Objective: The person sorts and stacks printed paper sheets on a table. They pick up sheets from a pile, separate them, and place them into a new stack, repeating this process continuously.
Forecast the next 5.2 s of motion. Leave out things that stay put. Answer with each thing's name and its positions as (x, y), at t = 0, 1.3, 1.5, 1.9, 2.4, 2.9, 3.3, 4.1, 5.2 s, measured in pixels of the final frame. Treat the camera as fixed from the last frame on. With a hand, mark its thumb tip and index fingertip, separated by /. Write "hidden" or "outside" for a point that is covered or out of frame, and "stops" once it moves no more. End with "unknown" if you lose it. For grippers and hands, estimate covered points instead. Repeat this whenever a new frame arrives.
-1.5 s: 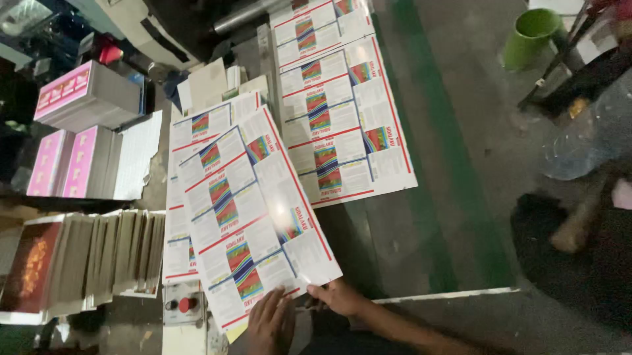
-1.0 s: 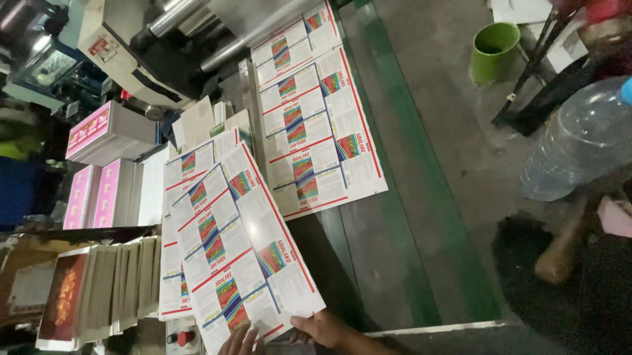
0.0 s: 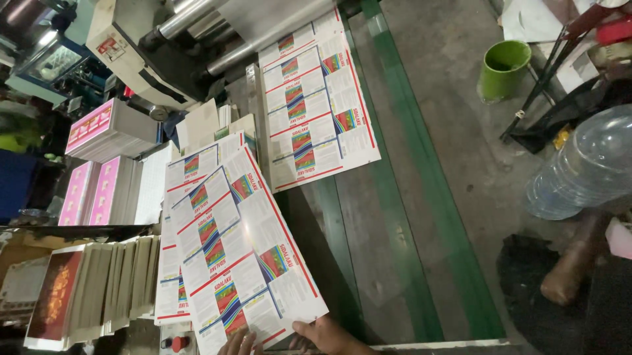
printed label sheet: (243, 256) (280, 270) (284, 272) (305, 263) (309, 243) (296, 198) (296, 158) (227, 185) hidden
printed label sheet: (199, 223) (199, 223) (199, 233) (185, 241) (175, 248) (162, 256) (151, 263) (164, 292) (252, 305)
left hand: (258, 339)/(251, 330) (225, 317)/(217, 301) (214, 317)/(214, 310) (206, 320)/(206, 316) (205, 321)/(205, 316) (203, 322)/(204, 316) (202, 324)/(202, 317) (252, 343)/(248, 329) (236, 334)/(215, 306)
right hand: (296, 324)/(293, 310) (417, 314)/(417, 308) (416, 330)/(418, 321) (420, 325)/(424, 320) (420, 301)/(421, 300) (393, 242)/(392, 240) (378, 193)/(376, 194) (303, 313)/(302, 306) outside/(440, 344)

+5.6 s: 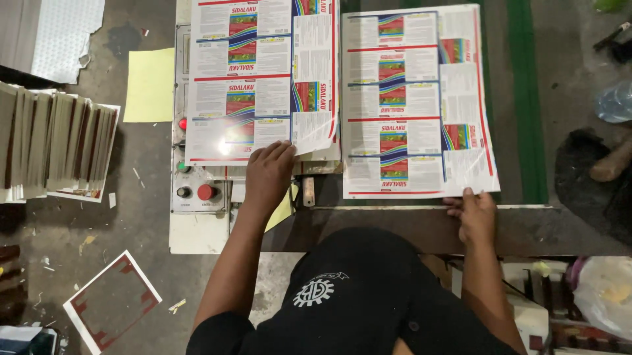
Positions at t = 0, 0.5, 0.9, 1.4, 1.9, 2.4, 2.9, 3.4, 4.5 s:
printed label sheet: (417, 103) (410, 55) (411, 19) (411, 19) hidden hidden hidden hidden hidden
printed label sheet: (262, 61) (257, 59) (275, 61) (328, 93) (425, 93) (429, 115) (425, 122) (425, 120) (423, 71)
left hand: (294, 160)/(292, 149) (291, 157)/(289, 150) (316, 164)/(315, 154) (299, 170)/(296, 160) (184, 186)/(172, 186) (186, 187)/(172, 189) (185, 186)/(173, 187) (180, 178)/(156, 179) (297, 156)/(290, 142)
right hand: (468, 189)/(465, 187) (461, 138)/(457, 135) (408, 166)/(406, 156) (406, 171)/(399, 167) (483, 201)/(481, 195) (482, 215)/(482, 208) (479, 214)/(477, 208) (478, 209)/(475, 204) (461, 142)/(457, 141)

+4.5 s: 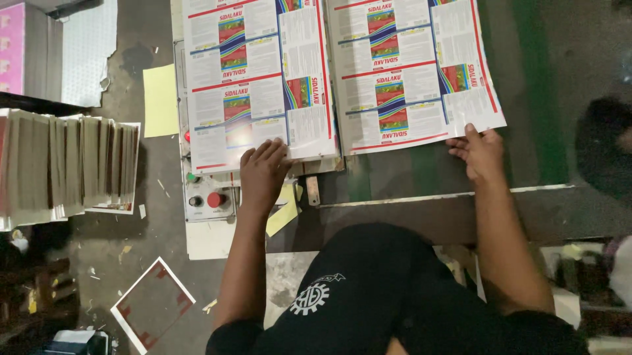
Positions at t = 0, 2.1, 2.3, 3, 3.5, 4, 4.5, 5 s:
printed label sheet: (410, 59) outside outside outside hidden hidden hidden hidden
printed label sheet: (257, 69) (257, 69) (257, 69) (287, 78) (403, 86) (393, 60) (386, 6) (393, 54)
right hand: (469, 124)/(465, 123) outside outside (361, 165)/(350, 163) (462, 175)/(463, 165) (445, 136)/(445, 130) (433, 73)/(431, 69) (427, 100)/(415, 113)

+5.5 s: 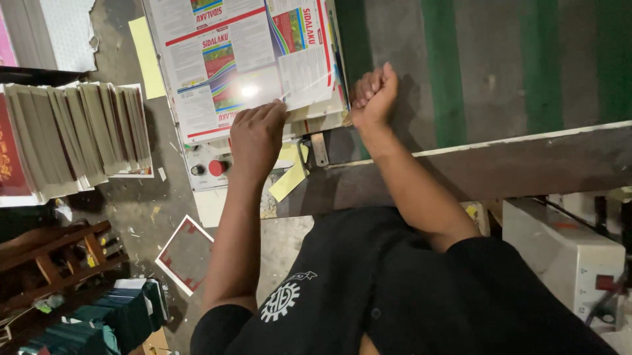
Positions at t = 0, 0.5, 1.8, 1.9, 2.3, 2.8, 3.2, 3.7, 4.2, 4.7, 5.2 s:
printed label sheet: (242, 28) (242, 31) (412, 20) (426, 1) outside outside outside outside outside hidden hidden
printed label sheet: hidden hidden outside outside (194, 2) outside outside (315, 12) (410, 8) (413, 26) outside
black control knob: (197, 171) (197, 171) (197, 171) (197, 171) (197, 171) (197, 171) (197, 171) (197, 171) (174, 158) (180, 165) hidden
left hand: (285, 115)/(282, 108) (285, 117)/(283, 109) (285, 118)/(261, 94) (287, 123)/(257, 94) (265, 114)/(262, 103) (255, 109)/(253, 98) (305, 111)/(300, 95) (243, 129)/(234, 122) (179, 149)/(167, 154) (184, 155)/(177, 160) (183, 144)/(160, 148)
right hand: (391, 62)/(378, 88) (392, 70)/(382, 94) (509, 118)/(508, 109) (515, 110)/(516, 100) (495, 42)/(491, 35) outside (401, 73)/(395, 55) (451, 91)/(447, 85) (522, 132)/(522, 119) (519, 135)/(521, 124) (503, 102)/(498, 99)

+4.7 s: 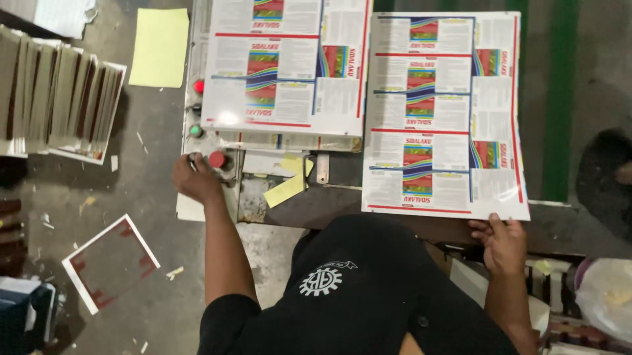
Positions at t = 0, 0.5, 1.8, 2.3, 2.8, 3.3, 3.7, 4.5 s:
printed label sheet: (444, 111) (450, 89) outside outside outside outside outside hidden
printed label sheet: (286, 30) (286, 30) (337, 70) (415, 82) (452, 112) (443, 83) (449, 34) (449, 34)
printed label sheet: hidden hidden (308, 19) (308, 19) (308, 19) (319, 23) (337, 18) (388, 67)
left hand: (200, 155)/(191, 157) (218, 143)/(195, 139) (388, 168)/(388, 153) (328, 137)/(323, 118) (321, 141)/(312, 119) (316, 133)/(317, 122) (319, 134)/(320, 123) (351, 177)/(352, 162)
right hand: (493, 215)/(494, 208) (486, 186)/(481, 183) (394, 160)/(388, 154) (471, 178)/(467, 173) (500, 205)/(499, 199) (480, 176)/(478, 172) (473, 169)/(471, 162) (393, 167)/(383, 158)

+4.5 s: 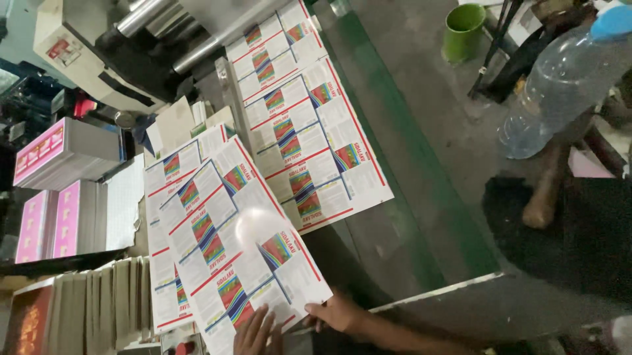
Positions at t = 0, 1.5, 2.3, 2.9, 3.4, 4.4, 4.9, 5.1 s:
printed label sheet: (240, 247) (266, 240) (184, 313) (133, 309) (70, 300) stops
printed label sheet: (193, 227) (193, 227) (181, 236) (173, 239) (164, 248) (308, 215) (350, 218) (340, 215)
left hand: (278, 326)/(271, 314) (236, 315)/(231, 302) (218, 313)/(215, 302) (209, 317)/(207, 308) (202, 324)/(196, 316) (226, 304)/(217, 290) (223, 310)/(218, 299) (219, 310)/(216, 303)
right hand: (308, 307)/(303, 296) (350, 265)/(345, 263) (413, 285)/(412, 275) (382, 237)/(383, 230) (357, 230)/(359, 220) (391, 280)/(389, 276) (431, 298)/(431, 289) (414, 296)/(415, 289)

